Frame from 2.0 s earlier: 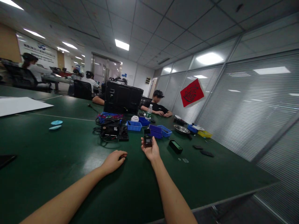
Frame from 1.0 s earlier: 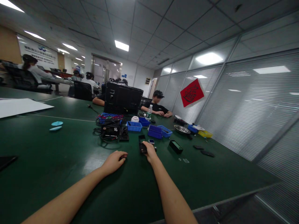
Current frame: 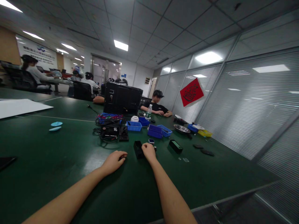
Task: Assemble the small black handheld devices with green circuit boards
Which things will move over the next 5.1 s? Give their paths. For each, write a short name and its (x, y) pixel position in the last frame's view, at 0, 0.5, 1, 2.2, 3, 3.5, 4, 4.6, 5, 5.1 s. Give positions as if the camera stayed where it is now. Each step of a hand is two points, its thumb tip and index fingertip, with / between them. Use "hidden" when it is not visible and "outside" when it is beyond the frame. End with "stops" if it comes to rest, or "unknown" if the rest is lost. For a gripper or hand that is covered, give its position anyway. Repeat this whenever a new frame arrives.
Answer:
black handheld device casing: (138, 149) (139, 150) (139, 150) (139, 150) (139, 149) (142, 151) (141, 156) (142, 160) (140, 158) (139, 157)
green circuit board with screen: (152, 144) (152, 144) (152, 144) (152, 144) (151, 143) (154, 143) (145, 145) (146, 146) (147, 144) (147, 141)
left hand: (125, 159)/(128, 155) (124, 159)/(128, 155) (124, 159)/(128, 155) (125, 159)/(128, 155) (141, 164)/(146, 158) (139, 169)/(147, 160) (136, 162)/(141, 153) (138, 166)/(142, 158) (135, 162)/(134, 146) (134, 161)/(134, 146)
right hand: (144, 146)/(141, 147) (157, 140)/(155, 140) (149, 146)/(154, 141) (150, 147)/(154, 143) (150, 145)/(153, 143) (152, 144)/(157, 142) (149, 150)/(146, 143) (146, 149)/(148, 145) (148, 147)/(150, 144) (148, 145)/(149, 142)

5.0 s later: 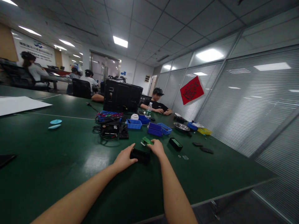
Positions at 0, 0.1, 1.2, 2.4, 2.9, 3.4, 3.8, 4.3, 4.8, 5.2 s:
black handheld device casing: (140, 156) (139, 155) (138, 154) (148, 146) (141, 144) (146, 143) (142, 142) (144, 146) (132, 146) (133, 147)
green circuit board with screen: (147, 142) (147, 139) (137, 149) (148, 142) hidden hidden hidden hidden hidden hidden
left hand: (135, 160)/(134, 144) (134, 159)/(134, 144) (133, 157)/(131, 142) (130, 153)/(130, 143) (130, 153)/(131, 144) (130, 153)/(131, 144) (130, 153)/(131, 145) (130, 154)/(131, 145) (133, 151)/(129, 140) (133, 153)/(129, 141)
right hand: (149, 145)/(150, 142) (148, 143)/(149, 140) (143, 146)/(143, 140) (149, 142)/(151, 144) (142, 149)/(144, 143) (147, 146)/(150, 141) (140, 147)/(143, 142) (150, 141)/(147, 143) (138, 144)/(137, 145) (139, 147)/(137, 136)

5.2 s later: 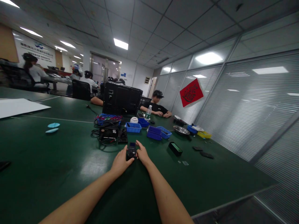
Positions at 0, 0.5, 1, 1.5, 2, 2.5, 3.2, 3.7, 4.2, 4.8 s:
black handheld device casing: (131, 152) (129, 152) (128, 152) (129, 153) (125, 153) (93, 157) (72, 148) (50, 142) (54, 141) (56, 141)
left hand: (131, 158)/(127, 146) (129, 158)/(124, 146) (129, 158)/(124, 147) (129, 158)/(124, 147) (124, 159)/(120, 147) (93, 162)/(86, 151) (75, 150)/(59, 142) (56, 144)/(39, 140) (57, 144)/(48, 141) (58, 143)/(49, 142)
right hand: (138, 152)/(136, 141) (134, 153)/(133, 144) (137, 149)/(136, 147) (140, 148)/(139, 147) (142, 147)/(141, 146) (142, 147)/(141, 146) (144, 149)/(142, 151) (143, 149)/(141, 151) (142, 149)/(139, 152) (140, 151)/(138, 153)

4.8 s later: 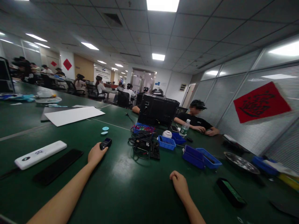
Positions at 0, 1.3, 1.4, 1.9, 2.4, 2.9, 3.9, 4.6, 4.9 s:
black handheld device casing: (106, 144) (146, 170) (153, 172) (170, 171) (184, 173) (171, 169) (158, 176) stops
green circuit board with screen: hidden hidden hidden hidden hidden (185, 173) (179, 174) (176, 174) (176, 175)
left hand: (107, 147)/(102, 144) (148, 180)/(144, 163) (154, 185)/(150, 165) (159, 190)/(163, 184) (159, 191)/(163, 187) (159, 190)/(163, 187) (153, 172)/(152, 162) (156, 177)/(155, 170) (156, 178)/(155, 165)
right hand: (175, 177)/(171, 179) (173, 177)/(170, 178) (173, 175)/(169, 175) (171, 176)/(176, 169) (185, 176)/(190, 171) (173, 174)/(178, 165) (178, 172)/(176, 168) (175, 178)/(180, 173) (177, 179)/(181, 178)

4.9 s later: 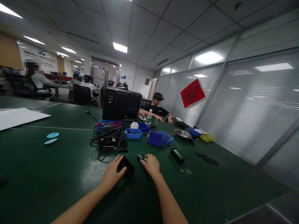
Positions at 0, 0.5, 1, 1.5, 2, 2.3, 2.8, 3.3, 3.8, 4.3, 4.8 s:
black handheld device casing: (126, 167) (127, 167) (130, 171) (128, 169) (128, 170) (128, 170) (128, 170) (139, 157) (141, 155) (137, 156) (133, 159)
green circuit board with screen: (143, 158) (145, 157) (146, 158) (134, 159) (131, 163) (128, 165) (128, 167) (140, 155) hidden hidden hidden
left hand: (124, 167)/(122, 157) (124, 168)/(123, 157) (125, 175)/(125, 162) (123, 174)/(123, 164) (124, 175)/(123, 164) (124, 175)/(122, 164) (124, 174)/(123, 163) (120, 169)/(121, 159) (120, 168)/(121, 159) (119, 166)/(120, 159) (119, 164)/(119, 160)
right hand: (143, 161)/(146, 158) (145, 159)/(149, 155) (149, 162)/(150, 158) (138, 165)/(136, 156) (134, 168)/(133, 159) (132, 171)/(131, 161) (134, 167)/(133, 159) (141, 161)/(144, 157) (141, 162)/(145, 154) (136, 164)/(138, 154) (139, 158)/(137, 155)

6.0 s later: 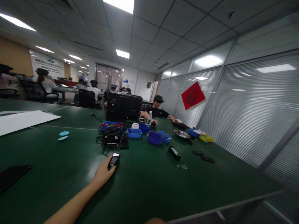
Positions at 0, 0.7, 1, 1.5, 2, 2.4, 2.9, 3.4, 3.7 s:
black handheld device casing: (114, 162) (70, 159) (61, 155) (57, 154) (59, 154) (81, 156) (110, 157) (136, 159) (140, 154)
left hand: (114, 166)/(113, 155) (72, 162)/(66, 154) (63, 159)/(52, 153) (60, 154)/(48, 153) (62, 155)/(53, 154) (79, 159)/(74, 155) (110, 164)/(108, 154) (137, 170)/(135, 154) (131, 166)/(134, 163)

